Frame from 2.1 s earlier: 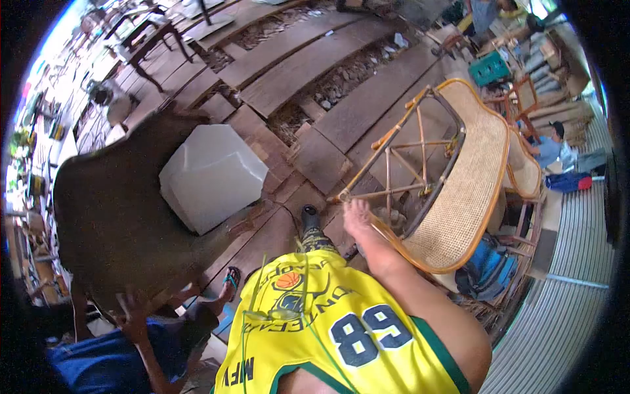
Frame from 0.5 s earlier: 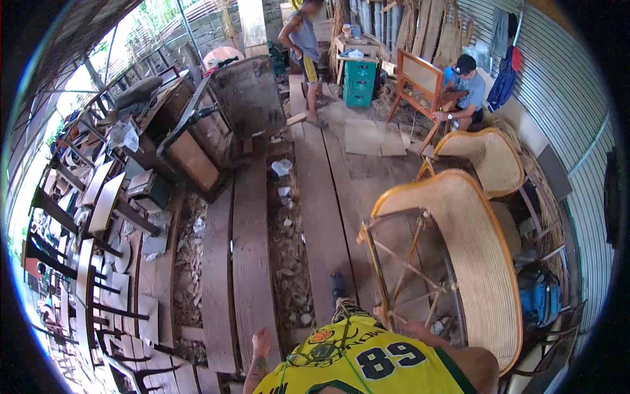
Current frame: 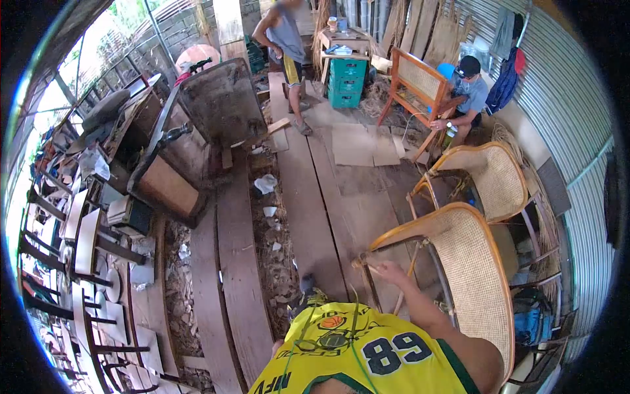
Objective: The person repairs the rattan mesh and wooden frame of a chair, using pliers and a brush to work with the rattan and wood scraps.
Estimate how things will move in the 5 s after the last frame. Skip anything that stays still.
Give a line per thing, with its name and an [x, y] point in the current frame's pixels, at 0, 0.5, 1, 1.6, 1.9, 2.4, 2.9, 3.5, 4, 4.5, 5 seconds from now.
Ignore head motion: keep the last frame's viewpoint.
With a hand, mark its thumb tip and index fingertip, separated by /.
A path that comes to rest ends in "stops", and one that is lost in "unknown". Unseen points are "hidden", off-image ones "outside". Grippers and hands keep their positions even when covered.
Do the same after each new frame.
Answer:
left hand: [288, 338]/[289, 339] [272, 262]/[272, 265] [288, 189]/[288, 191] [314, 165]/[316, 165] [340, 137]/[344, 138] [387, 102]/[394, 114] [370, 126]/[370, 135] [376, 113]/[370, 128] [379, 111]/[372, 123] [376, 118]/[368, 128] [376, 123]/[370, 133]
right hand: [377, 267]/[377, 267] [367, 241]/[368, 248] [362, 222]/[363, 226] [375, 180]/[377, 185] [382, 163]/[382, 169] [371, 137]/[369, 141] [367, 130]/[365, 135] [364, 123]/[363, 128] [360, 120]/[359, 125] stops

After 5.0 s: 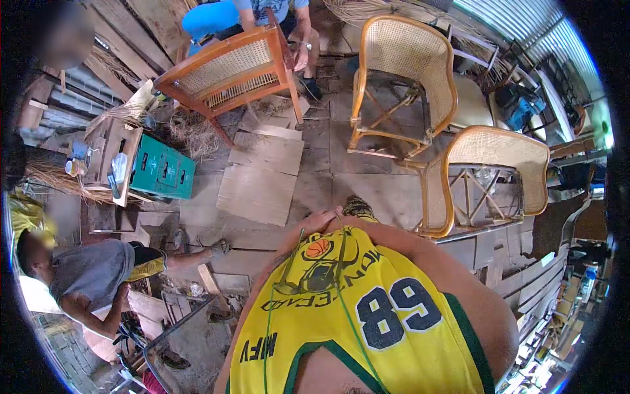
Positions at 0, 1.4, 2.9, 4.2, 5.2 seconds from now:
left hand: [338, 209]/[339, 217] [387, 152]/[387, 161] [298, 132]/[299, 136] [187, 88]/[180, 91] [192, 74]/[186, 78]
right hand: [322, 231]/[321, 231] [378, 173]/[373, 177] [318, 111]/[316, 115] [359, 83]/[366, 77] [355, 79]/[363, 70]

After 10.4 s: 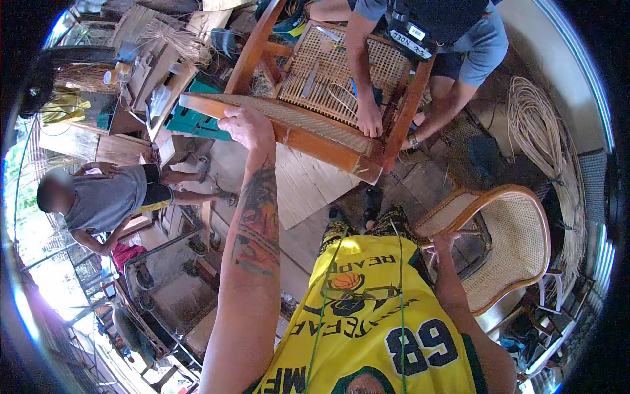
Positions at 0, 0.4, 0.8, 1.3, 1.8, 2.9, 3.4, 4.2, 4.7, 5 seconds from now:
left hand: [242, 111]/[233, 114] [245, 112]/[234, 113] [243, 112]/[233, 115] [243, 113]/[233, 114] [253, 99]/[231, 114] [253, 100]/[254, 108] [245, 94]/[249, 109] [246, 109]/[238, 126] [244, 109]/[238, 125] [228, 99]/[239, 123]
right hand: [431, 236]/[449, 232] [432, 236]/[449, 232] [431, 236]/[445, 232] [430, 233]/[444, 231] [431, 231]/[432, 234] [432, 232]/[445, 229] stops

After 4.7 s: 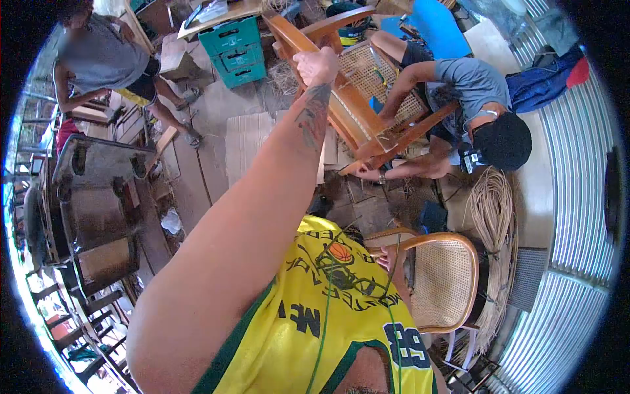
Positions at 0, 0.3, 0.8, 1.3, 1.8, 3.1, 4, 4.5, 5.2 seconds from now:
left hand: [322, 52]/[303, 60] [318, 37]/[303, 59] [313, 39]/[294, 47] [315, 37]/[308, 46] [311, 33]/[311, 43] [315, 37]/[306, 61] [313, 39]/[299, 60] [313, 38]/[299, 58] [329, 45]/[309, 57]

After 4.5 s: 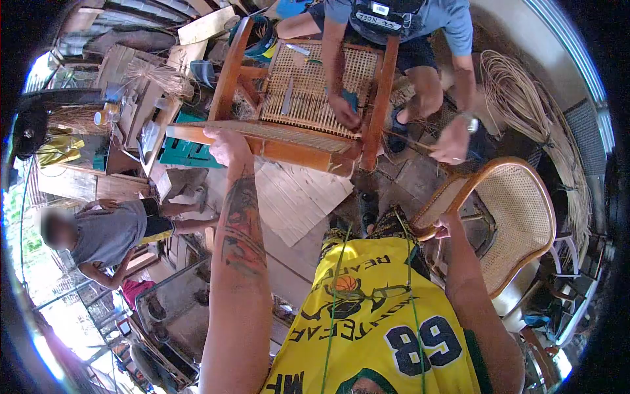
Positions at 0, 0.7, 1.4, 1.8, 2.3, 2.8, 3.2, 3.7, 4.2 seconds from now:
left hand: [209, 124]/[222, 141] [224, 116]/[227, 132] [230, 125]/[208, 142] stops

